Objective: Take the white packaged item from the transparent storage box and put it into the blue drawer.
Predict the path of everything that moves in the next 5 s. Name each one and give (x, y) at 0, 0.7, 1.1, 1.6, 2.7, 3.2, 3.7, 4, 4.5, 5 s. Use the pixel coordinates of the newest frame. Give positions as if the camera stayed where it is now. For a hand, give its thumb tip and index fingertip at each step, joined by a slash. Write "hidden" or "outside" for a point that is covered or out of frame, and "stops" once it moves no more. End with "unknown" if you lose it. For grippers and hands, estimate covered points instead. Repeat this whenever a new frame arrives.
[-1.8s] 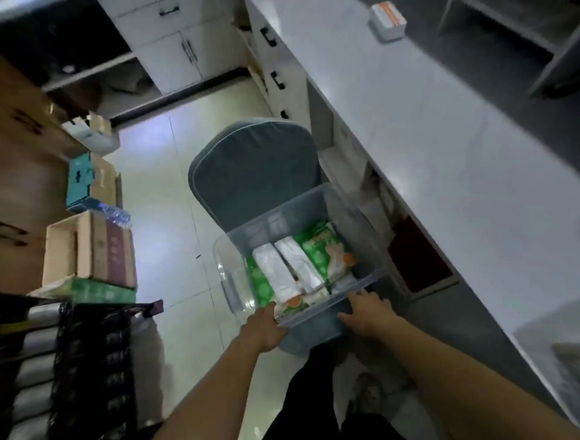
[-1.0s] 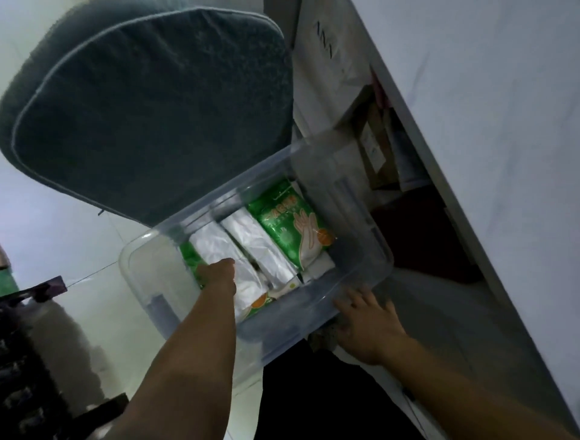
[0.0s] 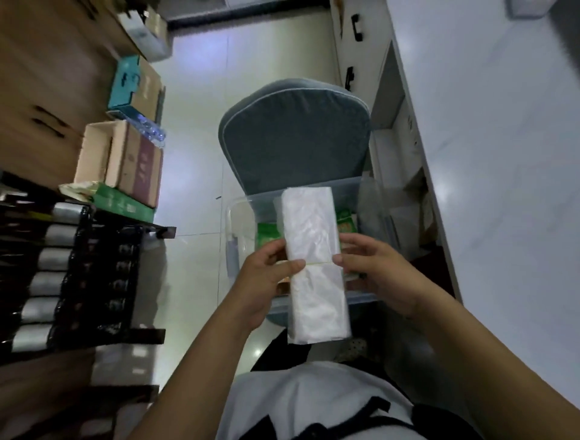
white bundle of plastic bags: (314, 264) (333, 276) (368, 288) (360, 314) (379, 254) (402, 283) (481, 433) outside outside outside
white bundle of plastic bags: (305, 240) (305, 240) (305, 240) (310, 244) (337, 216) (382, 265) (485, 438) outside outside hidden
left hand: (304, 262)/(301, 241) (310, 264)/(312, 245) (286, 264)/(282, 263) (306, 250)/(301, 252) (323, 212)/(338, 196) (376, 254)/(386, 237) (486, 432)/(505, 369) outside unknown
right hand: (332, 263)/(327, 241) (344, 285)/(339, 259) (372, 289)/(374, 271) (363, 306)/(369, 292) (370, 242)/(375, 224) (400, 278)/(410, 247) outside/(538, 437) outside unknown

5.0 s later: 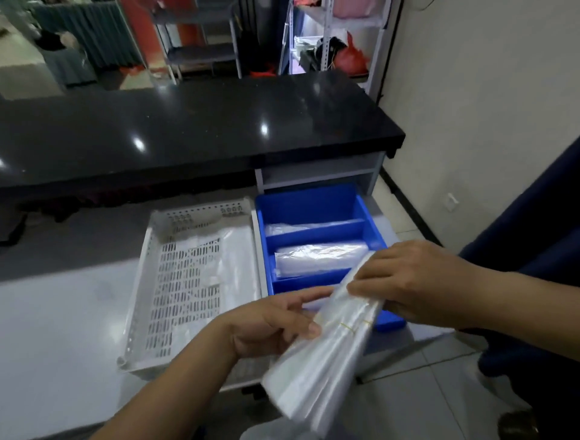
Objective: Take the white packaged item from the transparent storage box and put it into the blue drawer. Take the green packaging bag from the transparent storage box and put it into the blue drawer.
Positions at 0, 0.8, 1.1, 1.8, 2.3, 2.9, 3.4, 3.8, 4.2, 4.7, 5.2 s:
white bundle of plastic bags: (343, 337) (326, 252) (324, 255) (321, 249) (320, 242) (321, 240) (324, 238) (324, 238) hidden hidden hidden
white bundle of plastic bags: (330, 334) (326, 254) (324, 256) (322, 251) (320, 244) (321, 242) (325, 241) (325, 241) hidden hidden hidden
left hand: (322, 334)/(346, 294) (294, 243)/(303, 228) (296, 246)/(303, 238) (293, 235)/(303, 228) (287, 230)/(292, 222) (305, 249)/(298, 218) (301, 309)/(271, 282) outside/(178, 425) outside outside outside
right hand: (372, 312)/(352, 293) (343, 230)/(338, 233) (344, 237)/(340, 237) (343, 231)/(346, 233) (352, 227)/(340, 219) (346, 247)/(344, 218) (337, 291)/(322, 260) (253, 416)/(231, 370) outside outside outside

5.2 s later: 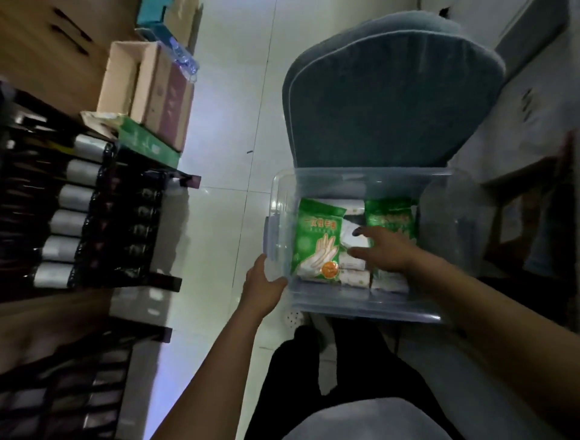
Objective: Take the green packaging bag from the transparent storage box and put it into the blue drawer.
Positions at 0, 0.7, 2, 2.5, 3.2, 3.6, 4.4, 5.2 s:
green pack of disposable gloves: (318, 240) (316, 238) (396, 266) (432, 317) (448, 327) (440, 331) (468, 343) outside
green pack of disposable gloves: (391, 222) (391, 222) (391, 222) (391, 222) (397, 235) (398, 234) (391, 237) outside
left hand: (286, 279)/(267, 255) (280, 273)/(266, 256) (358, 268)/(358, 245) (364, 247)/(362, 249) (389, 238)/(391, 238) (395, 234)/(398, 233) (393, 247)/(389, 235) outside
right hand: (346, 250)/(352, 235) (329, 233)/(330, 233) (428, 287)/(434, 252) (438, 333)/(446, 301) (455, 347)/(473, 319) (445, 353)/(456, 321) (467, 367)/(492, 338) outside

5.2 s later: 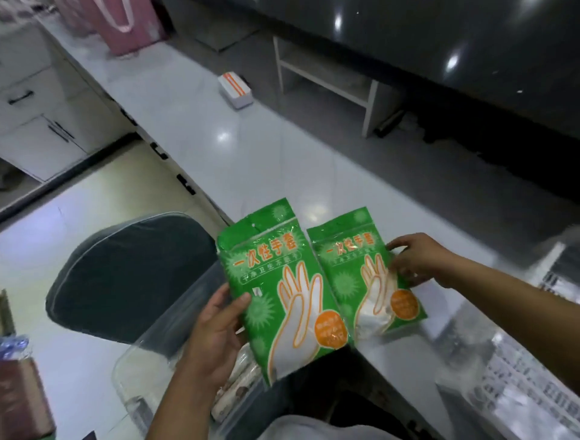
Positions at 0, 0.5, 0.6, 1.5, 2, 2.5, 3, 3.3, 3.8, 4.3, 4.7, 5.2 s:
green pack of disposable gloves: (367, 274) (362, 278) (362, 278) (388, 298) outside outside outside outside outside outside outside outside
green pack of disposable gloves: (284, 290) (364, 275) (365, 274) (386, 304) outside outside outside outside outside outside outside outside
left hand: (249, 301)/(249, 281) (341, 275)/(338, 266) (344, 272)/(340, 264) (348, 307)/(346, 275) outside outside unknown
right hand: (390, 268)/(384, 251) (394, 266)/(390, 252) (394, 269)/(389, 248) (425, 341)/(415, 306) outside unknown

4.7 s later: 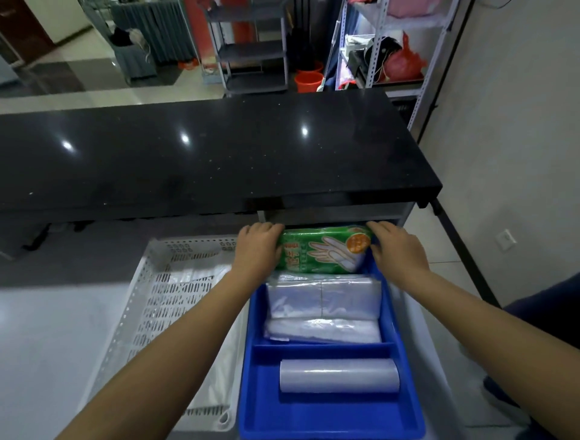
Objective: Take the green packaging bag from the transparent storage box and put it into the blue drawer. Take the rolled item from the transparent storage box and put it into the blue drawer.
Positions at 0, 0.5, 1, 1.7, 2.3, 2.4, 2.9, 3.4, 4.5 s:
green pack of disposable gloves: (322, 249) (315, 241) (304, 246) stops
green pack of disposable gloves: (322, 251) (315, 244) (304, 248) stops
left hand: (279, 244)/(282, 224) (302, 260)/(289, 236) (299, 274)/(280, 245) outside outside outside outside outside outside
right hand: (374, 245)/(370, 223) (336, 257)/(345, 233) (342, 275)/(345, 242) outside outside outside outside outside outside

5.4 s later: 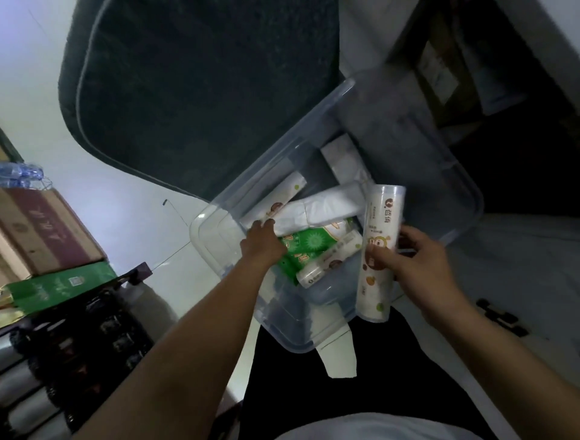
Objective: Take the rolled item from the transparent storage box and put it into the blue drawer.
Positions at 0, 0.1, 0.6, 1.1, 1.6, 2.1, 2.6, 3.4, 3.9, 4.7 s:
white roll with printed label: (381, 253) (382, 257) (391, 280) (403, 281) (423, 269) (450, 423) outside outside outside outside
white roll with printed label: (274, 201) (274, 201) (285, 204) (293, 216) (320, 273) (365, 396) outside outside hidden hidden
left hand: (284, 246)/(272, 220) (282, 244)/(269, 218) (282, 224)/(268, 202) (302, 237)/(287, 219) (347, 320)/(315, 260) outside/(347, 389) outside unknown
right hand: (370, 249)/(377, 232) (371, 253)/(378, 234) (380, 278)/(391, 257) (402, 289)/(412, 258) (435, 308)/(441, 260) outside outside unknown

